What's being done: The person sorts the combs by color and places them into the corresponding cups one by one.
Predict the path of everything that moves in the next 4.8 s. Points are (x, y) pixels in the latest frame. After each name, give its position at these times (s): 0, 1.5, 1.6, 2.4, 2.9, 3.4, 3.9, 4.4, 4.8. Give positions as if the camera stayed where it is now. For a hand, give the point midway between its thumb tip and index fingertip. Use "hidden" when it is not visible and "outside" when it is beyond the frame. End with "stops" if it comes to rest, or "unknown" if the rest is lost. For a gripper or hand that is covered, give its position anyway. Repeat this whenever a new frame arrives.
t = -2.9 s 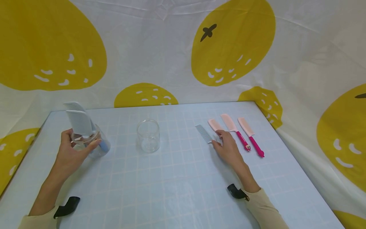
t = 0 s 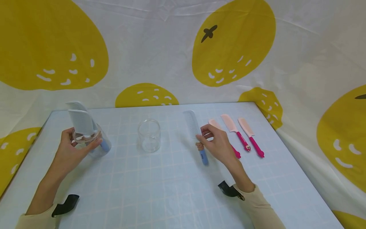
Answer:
light blue comb with blue handle: (197, 137) (162, 130) (158, 130) (138, 125) (129, 119) (112, 114) (103, 107) (92, 107) (81, 115)
right hand: (198, 135) (162, 131) (159, 132) (139, 126) (129, 120) (113, 116) (103, 109) (92, 109) (82, 116)

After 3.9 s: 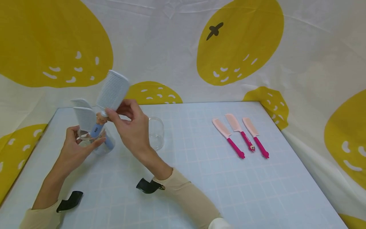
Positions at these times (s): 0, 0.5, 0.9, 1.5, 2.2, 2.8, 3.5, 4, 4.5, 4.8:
light blue comb with blue handle: (107, 105) (96, 105) (86, 113) (80, 119) (78, 119) (85, 128) stops
right hand: (108, 108) (97, 107) (86, 114) (82, 121) (81, 122) (87, 128) (96, 132) (104, 134) (115, 137) (124, 137)

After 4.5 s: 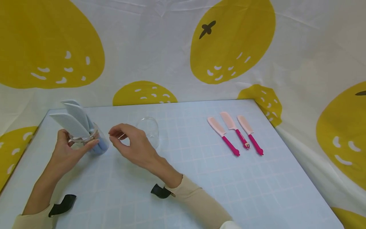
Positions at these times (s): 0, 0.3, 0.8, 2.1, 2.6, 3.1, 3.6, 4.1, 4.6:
left hand: (81, 133) (80, 133) (83, 133) (69, 147) (95, 151) (111, 148) (124, 141) (133, 137) (139, 134)
right hand: (108, 138) (117, 137) (130, 137) (168, 135) (183, 133) (196, 131) (209, 128) (217, 129) (220, 130)

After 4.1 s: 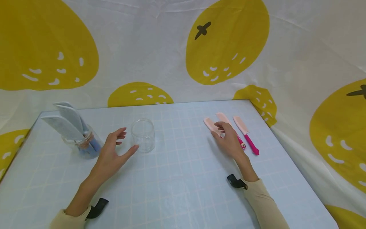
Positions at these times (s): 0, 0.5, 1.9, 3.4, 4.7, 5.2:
pink comb with magenta handle: (218, 134) (218, 135) (219, 134) (213, 124) (185, 108) (173, 102)
left hand: (129, 138) (135, 136) (140, 134) stops
right hand: (213, 129) (217, 131) (218, 132) (213, 121) (185, 107) (173, 103)

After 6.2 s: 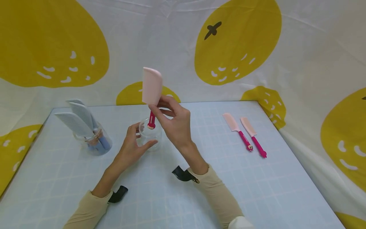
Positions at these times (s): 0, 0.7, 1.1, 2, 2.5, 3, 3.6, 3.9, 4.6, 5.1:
pink comb with magenta handle: (152, 101) (151, 108) (152, 112) (152, 122) (146, 127) stops
right hand: (151, 102) (149, 108) (150, 110) (151, 114) (157, 115) (166, 115) (180, 116) (188, 117) (206, 119) (216, 121)

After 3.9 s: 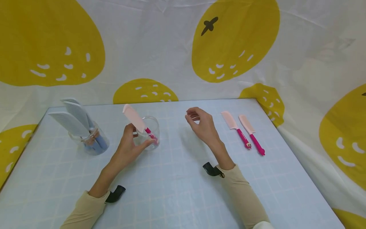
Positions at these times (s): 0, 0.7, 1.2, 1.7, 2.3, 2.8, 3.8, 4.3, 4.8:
pink comb with magenta handle: (237, 129) (237, 129) (237, 129) (237, 129) (237, 129) (237, 128) (230, 130) (221, 125) (208, 119)
right hand: (186, 115) (204, 117) (214, 119) (228, 122) (236, 127) (238, 129) (232, 130) (224, 125) (212, 120)

